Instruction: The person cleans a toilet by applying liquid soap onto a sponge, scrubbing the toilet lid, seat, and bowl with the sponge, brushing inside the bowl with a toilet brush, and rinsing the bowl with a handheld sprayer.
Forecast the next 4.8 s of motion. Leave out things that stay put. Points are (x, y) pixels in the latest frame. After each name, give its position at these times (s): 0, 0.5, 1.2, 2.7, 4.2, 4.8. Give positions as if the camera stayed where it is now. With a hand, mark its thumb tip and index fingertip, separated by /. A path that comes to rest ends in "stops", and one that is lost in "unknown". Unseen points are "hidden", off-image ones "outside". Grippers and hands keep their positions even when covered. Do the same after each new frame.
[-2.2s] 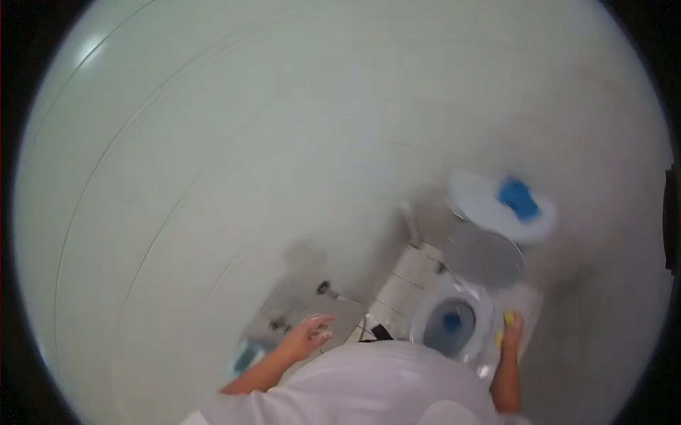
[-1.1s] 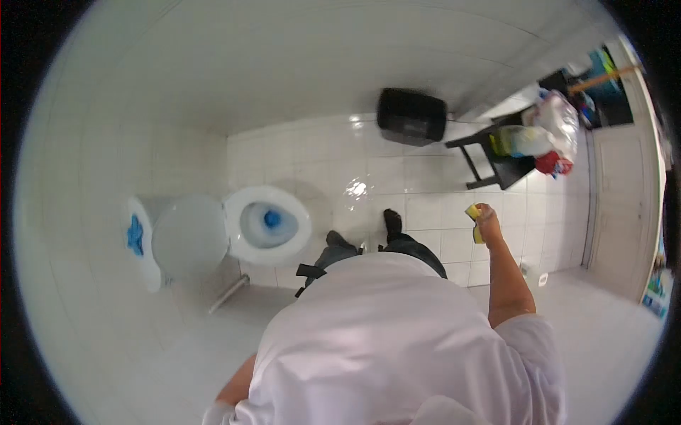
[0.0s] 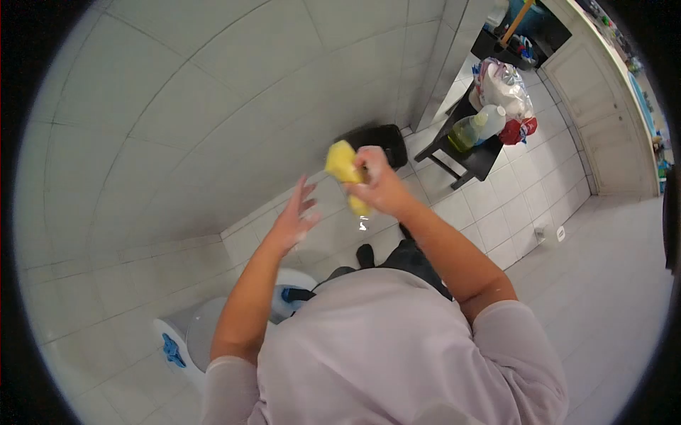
yellow and green sponge: (348, 174) (342, 218) (319, 298) (268, 312) (313, 287) (250, 300)
bottle of yellow liquid soap: (468, 131) (467, 131) (408, 146) (279, 325) (447, 170) hidden
left hand: (319, 215)/(303, 182) (351, 214)/(338, 209) (317, 293)/(312, 292) (260, 316)/(262, 305) (304, 290)/(306, 285) (296, 327)/(288, 336)
right hand: (354, 184)/(361, 160) (466, 139)/(481, 134) (407, 150)/(412, 136) (279, 319)/(281, 307) (372, 224)/(374, 214) (250, 296)/(245, 300)

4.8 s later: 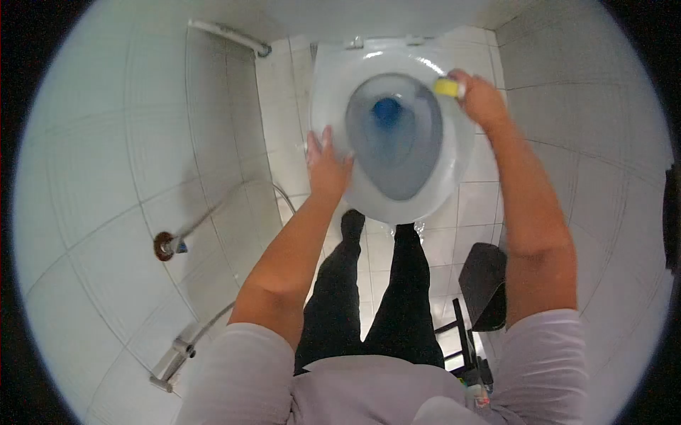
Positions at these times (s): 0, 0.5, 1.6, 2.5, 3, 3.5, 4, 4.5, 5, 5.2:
yellow and green sponge: (448, 88) (375, 228) (462, 75) (398, 206) (326, 168) (327, 156) (378, 213) (391, 197) (372, 72) (427, 160)
left hand: (352, 154)/(331, 126) (354, 145)/(329, 125) (354, 144)/(327, 125) (349, 143)/(328, 126) (279, 146)/(283, 131) (305, 163)/(313, 153) (337, 201)/(350, 193) (360, 202)/(362, 202) (374, 187)/(332, 187) (366, 186)/(347, 168)
right hand: (459, 98)/(452, 77) (393, 236)/(381, 233) (459, 57)/(453, 50) (389, 212)/(384, 196) (342, 168)/(334, 161) (346, 151)/(331, 140) (387, 219)/(374, 209) (404, 202)/(396, 191) (390, 73)/(376, 72) (435, 161)/(422, 153)

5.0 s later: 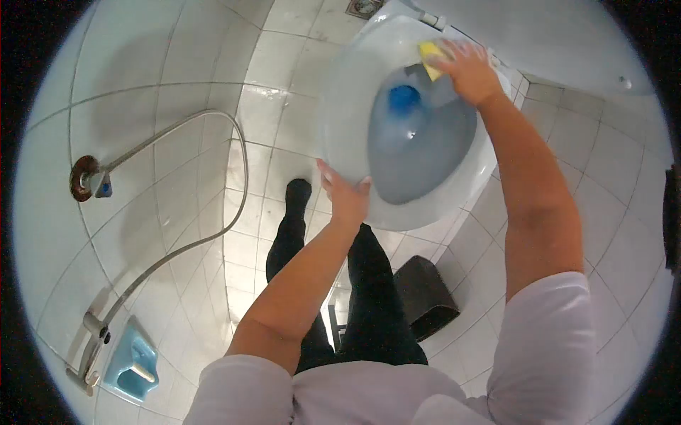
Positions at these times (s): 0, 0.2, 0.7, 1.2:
yellow and green sponge: (433, 60) (433, 175) (454, 239) hidden
white toilet seat: (415, 127) (418, 127) (441, 155) (579, 7)
left hand: (366, 178)/(317, 159) (362, 177)/(352, 148) (393, 247)/(416, 202) unknown
right hand: (453, 73)/(436, 62) (442, 181)/(431, 166) (443, 245)/(429, 209) unknown

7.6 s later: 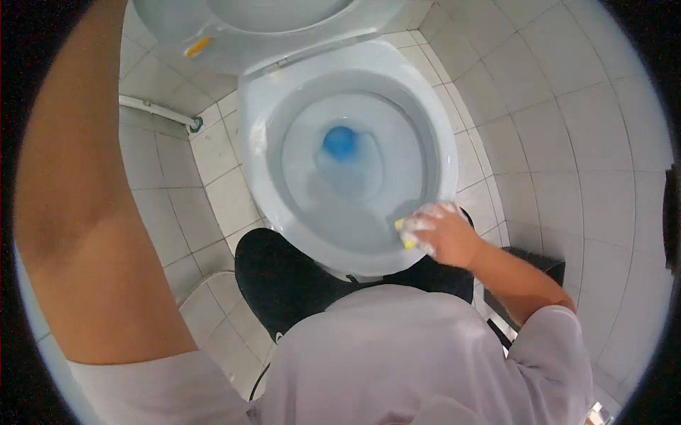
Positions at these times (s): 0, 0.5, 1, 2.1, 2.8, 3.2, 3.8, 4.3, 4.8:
yellow and green sponge: hidden (384, 238) (297, 209) (278, 135) (332, 82) (380, 88) (418, 195) (279, 135) (294, 89)
white toilet seat: hidden (297, 56) (332, 12) (262, 32) stops

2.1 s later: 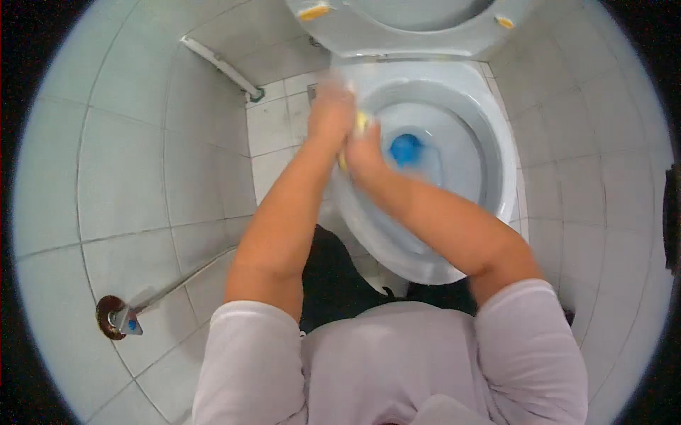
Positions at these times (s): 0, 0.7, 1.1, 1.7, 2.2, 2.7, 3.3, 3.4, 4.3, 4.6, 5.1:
yellow and green sponge: (355, 134) (419, 100) (463, 120) (469, 234) (357, 134) (379, 95) (451, 107) (434, 100) (445, 249) (359, 160) (361, 119)
left hand: (355, 92)/(342, 71) (367, 101)/(348, 70) (367, 103)/(347, 69) (359, 111)/(337, 71) (346, 91)/(326, 73) (351, 94)/(334, 71) (355, 117)/(355, 75) (352, 117)/(354, 76) (361, 115)/(349, 72) (359, 115)/(340, 79) (349, 98)/(342, 73)
right hand: (348, 129)/(353, 122) (428, 106)/(417, 97) (465, 116)/(458, 105) (484, 233)/(476, 222) (352, 111)/(374, 104) (371, 96)/(393, 99) (461, 113)/(457, 107) (451, 116)/(447, 109) (450, 256)/(442, 239) (353, 150)/(356, 149) (365, 113)/(380, 112)

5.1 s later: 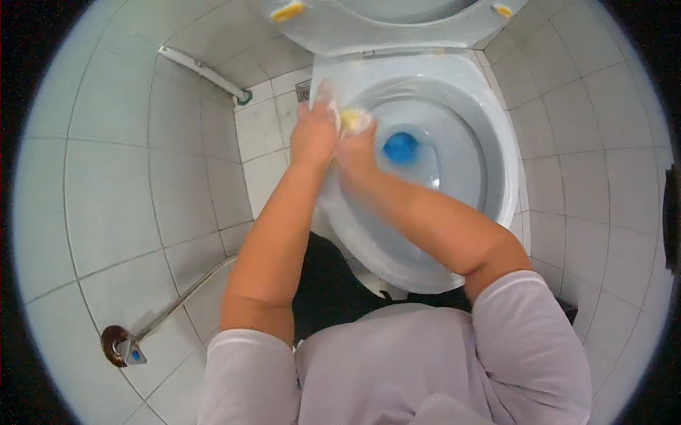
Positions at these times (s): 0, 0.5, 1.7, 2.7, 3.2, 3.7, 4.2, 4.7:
yellow and green sponge: (350, 125) (392, 88) (448, 64) (424, 205) (400, 282) (512, 228) hidden hidden
left hand: (335, 107)/(326, 80) (341, 110)/(338, 91) (356, 101)/(323, 68) (239, 176)/(246, 169) (344, 141)/(322, 128) (342, 137)/(317, 117) (344, 134)/(326, 126) (345, 132)/(321, 121)
right hand: (353, 119)/(370, 116) (371, 90)/(387, 95) (458, 70)/(461, 58) (306, 110)/(310, 102) (416, 293)/(410, 287) (514, 212)/(504, 202) (508, 184)/(494, 177) (470, 222)/(454, 211)

